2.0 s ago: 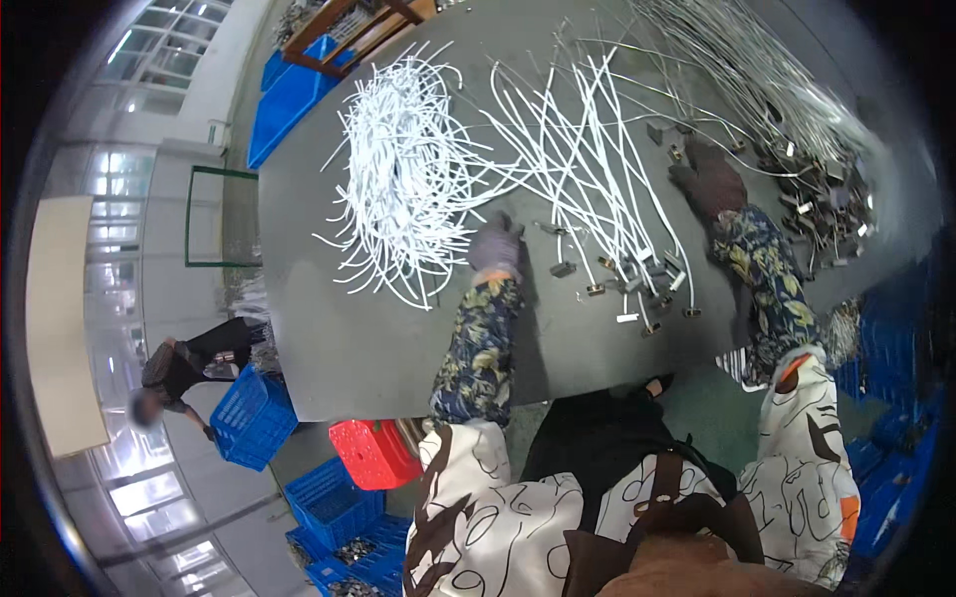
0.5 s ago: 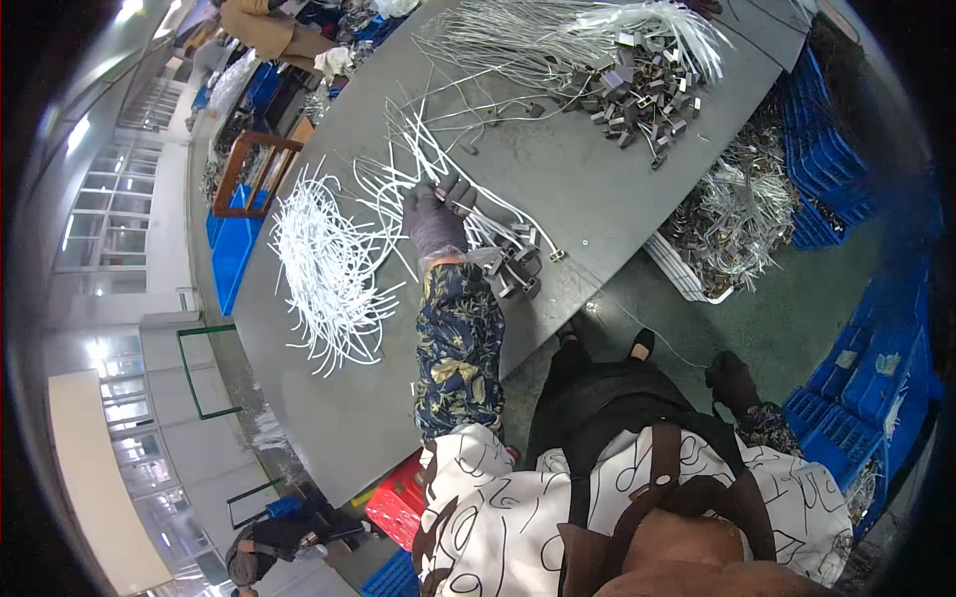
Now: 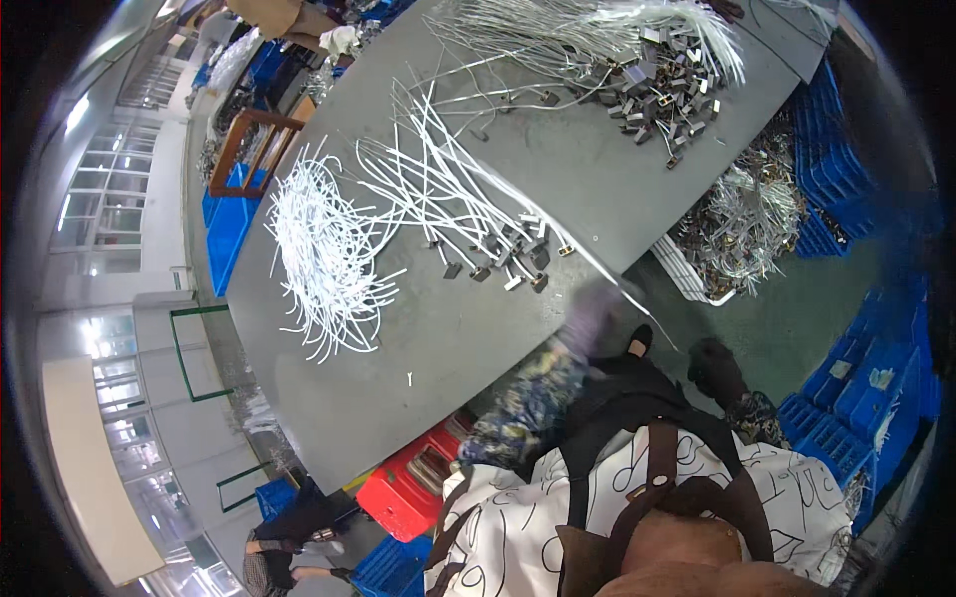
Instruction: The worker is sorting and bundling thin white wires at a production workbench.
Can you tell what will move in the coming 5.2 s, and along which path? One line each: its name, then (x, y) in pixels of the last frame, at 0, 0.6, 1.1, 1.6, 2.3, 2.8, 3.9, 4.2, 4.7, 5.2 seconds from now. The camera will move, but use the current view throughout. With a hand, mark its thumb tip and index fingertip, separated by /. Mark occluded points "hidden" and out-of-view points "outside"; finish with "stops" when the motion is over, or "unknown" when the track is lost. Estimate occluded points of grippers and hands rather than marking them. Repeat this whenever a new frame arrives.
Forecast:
thin wire with metal end block: (553, 227) (476, 207) (558, 200) (597, 260) (482, 169) hidden hidden hidden hidden hidden
white plastic sleeve: (523, 201) (475, 207) (558, 202) (601, 263) (486, 172) hidden hidden hidden hidden hidden
thin wire with metal end block: hidden hidden hidden hidden hidden (484, 111) (603, 295) (585, 281) (559, 288) (530, 280)
white plastic sleeve: hidden hidden hidden hidden hidden hidden (444, 137) (414, 144) (398, 201) (494, 259)
left hand: (617, 290)/(617, 289) (474, 219)/(501, 224) (582, 208)/(590, 214) (599, 280)/(610, 290) (406, 276)/(399, 289) (399, 338)/(400, 335) (465, 166)/(478, 171) (431, 163)/(441, 164) (422, 199)/(430, 201) (473, 249)/(481, 242)
right hand: (694, 363)/(695, 363) (549, 291)/(542, 284) (623, 333)/(617, 306) (689, 354)/(690, 348) (555, 248)/(556, 227) (541, 169)/(542, 157) (704, 402)/(709, 397) (699, 397)/(700, 389) (695, 403)/(694, 393) (683, 365)/(677, 359)

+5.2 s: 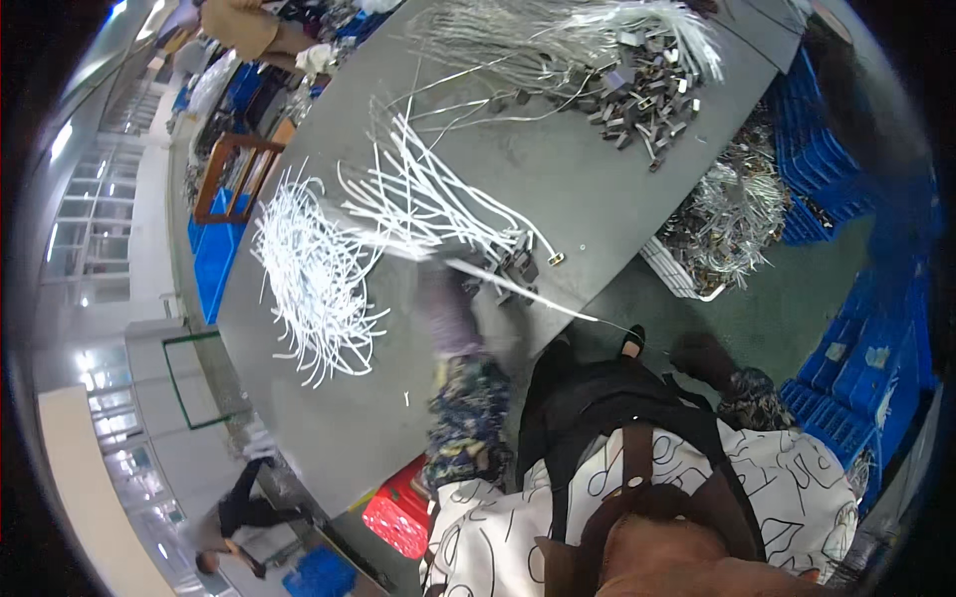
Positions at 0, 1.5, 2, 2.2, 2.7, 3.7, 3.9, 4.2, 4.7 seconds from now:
thin wire with metal end block: hidden (595, 277) (583, 288) (554, 245) (500, 230) hidden hidden hidden hidden
white plastic sleeve: hidden (447, 166) (421, 152) (498, 192) (500, 230) hidden hidden hidden hidden
thin wire with metal end block: hidden hidden hidden hidden hidden hidden (605, 125) (659, 146) (631, 166)
left hand: (464, 265)/(472, 258) (502, 189)/(497, 189) (430, 178)/(449, 179) (595, 292)/(595, 283) (528, 237)/(530, 251) (421, 265)/(420, 271) (428, 273)/(413, 272) (605, 280)/(613, 276) (524, 120)/(541, 125)
right hand: (680, 366)/(674, 360) (683, 379)/(686, 372) (687, 382)/(691, 378) (681, 371)/(686, 373) (585, 278)/(586, 271) (579, 135)/(586, 120) (668, 170)/(675, 167) (740, 222)/(751, 209) (658, 239)/(659, 232)

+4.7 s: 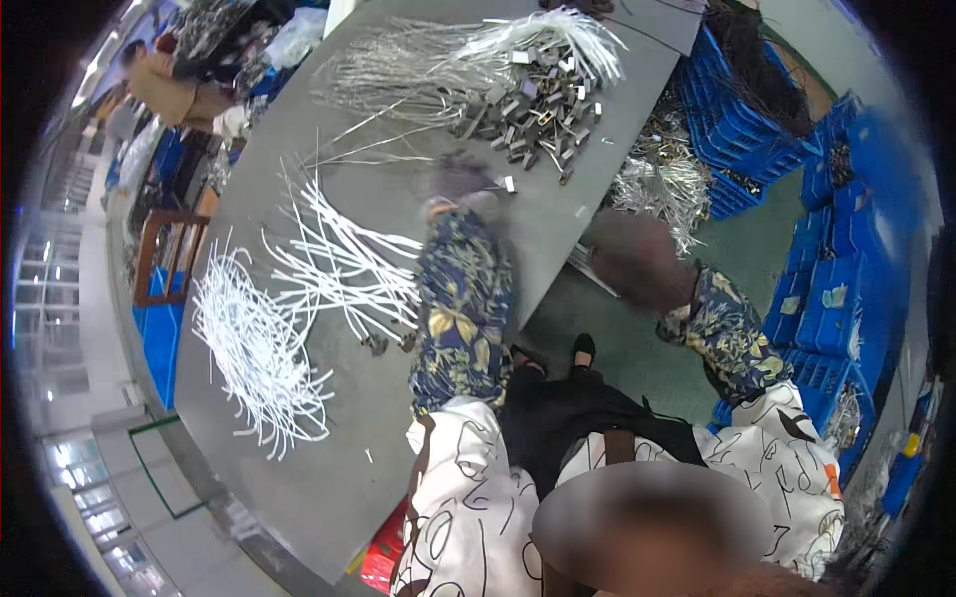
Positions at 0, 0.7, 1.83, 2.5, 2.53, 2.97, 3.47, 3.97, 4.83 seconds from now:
bundle of white-sleeved wires: (351, 266) (351, 266) (348, 217) (201, 300) (195, 305) (230, 276) (201, 302) (201, 307) (258, 325)
thin wire with metal end block: (549, 175) (513, 209) (421, 145) stops
left hand: (435, 145)/(453, 147) (352, 164)/(361, 162) (468, 251)/(439, 263) (256, 291)/(209, 294) (260, 291)/(204, 295) (296, 259)/(255, 245) (283, 296)/(244, 259) (241, 263)/(244, 274) (229, 308)/(218, 306)
right hand: (601, 254)/(601, 246) (678, 336)/(684, 334) (413, 263)/(406, 256) (386, 328)/(328, 279) (382, 327)/(324, 275) (342, 334)/(297, 285) (211, 297)/(154, 236) (159, 309)/(138, 300) (457, 305)/(456, 302)

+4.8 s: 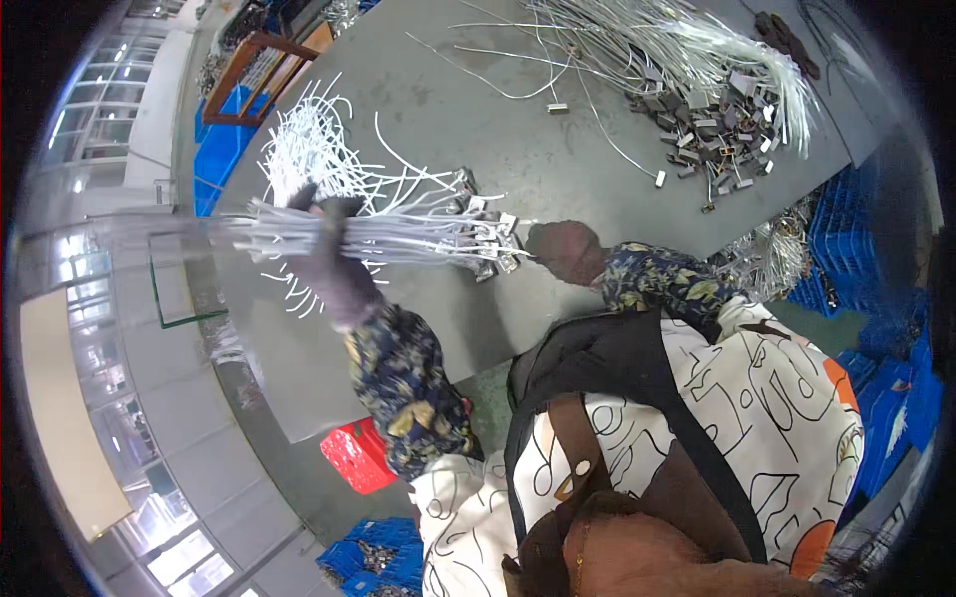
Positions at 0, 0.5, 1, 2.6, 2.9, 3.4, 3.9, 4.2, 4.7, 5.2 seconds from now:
bundle of white-sleeved wires: (366, 236) (368, 267) (385, 270) (377, 248) (382, 242) (432, 211) (491, 129) (468, 132) (507, 209) (428, 166)
white zip tie: hidden hidden hidden hidden hidden (454, 195) (440, 256) (432, 299) (384, 145) (389, 155)
left hand: (330, 202)/(311, 192) (399, 237)/(378, 226) (399, 236)/(391, 241) (460, 225)/(445, 218) (446, 238)/(431, 220) (460, 249)/(463, 167) (495, 149)/(496, 121) (461, 179)/(495, 151) (474, 275)/(534, 190) (443, 171)/(451, 157)
right hand: (537, 254)/(536, 250) (514, 266)/(510, 254) (449, 300)/(428, 256) (712, 60)/(712, 55) (680, 35)/(681, 37) (478, 163)/(500, 168) (484, 327)/(483, 305) (515, 323)/(457, 268) (464, 182)/(460, 174) (481, 275)/(480, 247)

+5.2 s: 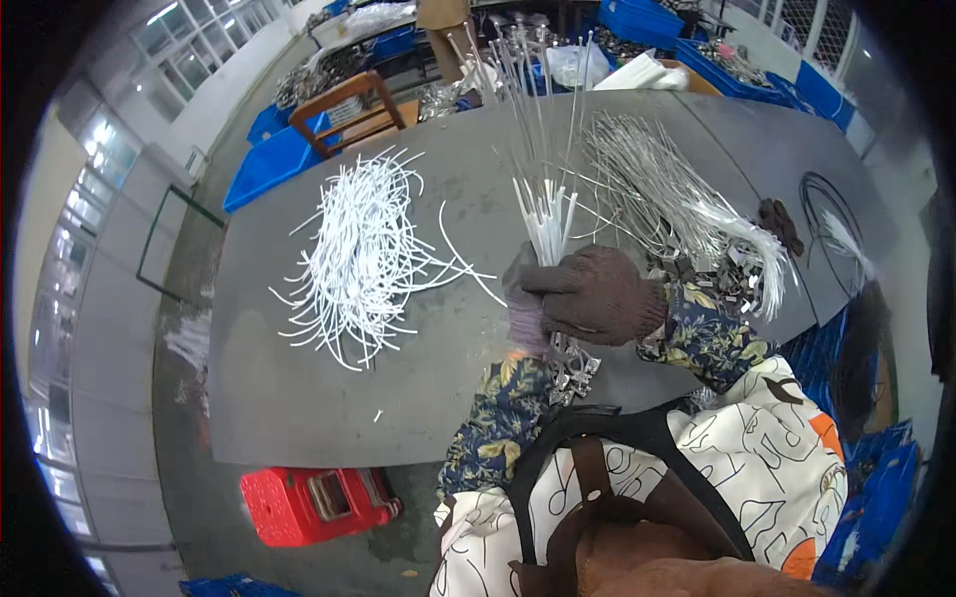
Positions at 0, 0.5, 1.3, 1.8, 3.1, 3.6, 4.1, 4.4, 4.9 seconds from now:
bundle of white-sleeved wires: (550, 242) (576, 228) (555, 303) (569, 317) (570, 269) (568, 252) (558, 246) (556, 256) (541, 259)
white zip tie: (521, 224) (527, 231) (544, 285) (534, 271) (569, 270) (558, 274) (547, 279) (542, 302) (540, 293)
left hand: (551, 252)/(554, 247) (523, 280)/(531, 278) (548, 292)/(544, 277) (535, 275)/(530, 254) (535, 273)/(536, 272) (542, 266)/(539, 258) (531, 303)/(529, 297) (530, 304)/(538, 279) (535, 299)/(525, 288)
right hand: (562, 323)/(566, 305) (564, 293)/(554, 266) (566, 284)/(572, 275) (562, 277)/(555, 271) (594, 289)/(603, 267) (566, 324)/(563, 307) (565, 307)/(561, 280) (563, 309)/(558, 291) (544, 317)/(545, 281)

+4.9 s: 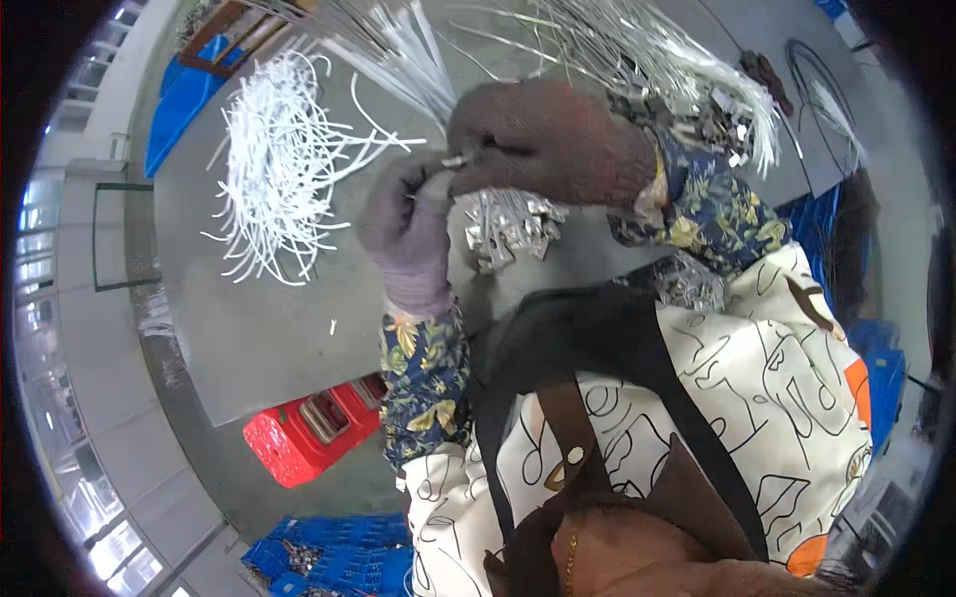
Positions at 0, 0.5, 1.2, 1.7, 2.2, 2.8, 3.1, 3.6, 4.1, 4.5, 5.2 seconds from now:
bundle of white-sleeved wires: (445, 116) (431, 112) (415, 94) (438, 73) (438, 104) (450, 112) (440, 112) (406, 119) (418, 131) (415, 102) (425, 110)
white zip tie: (453, 161) (453, 166) (432, 150) (438, 122) (442, 133) (456, 127) (449, 128) (419, 185) (431, 166) (409, 167) (431, 131)
left hand: (449, 170)/(433, 159) (443, 177)/(433, 170) (437, 172)/(418, 149) (442, 135)/(424, 118) (442, 141)/(429, 131) (412, 129)/(412, 122) (406, 144)/(409, 141) (399, 164)/(401, 161) (448, 185)/(438, 175) (407, 172)/(396, 152) (432, 137)/(418, 132)
right hand: (460, 195)/(457, 143) (472, 197)/(464, 149) (456, 162)/(421, 122) (454, 135)/(425, 110) (471, 140)/(441, 118) (490, 137)/(483, 124) (497, 151)/(485, 132) (459, 198)/(446, 178) (459, 169)/(455, 143) (455, 172)/(407, 173) (459, 141)/(446, 118)

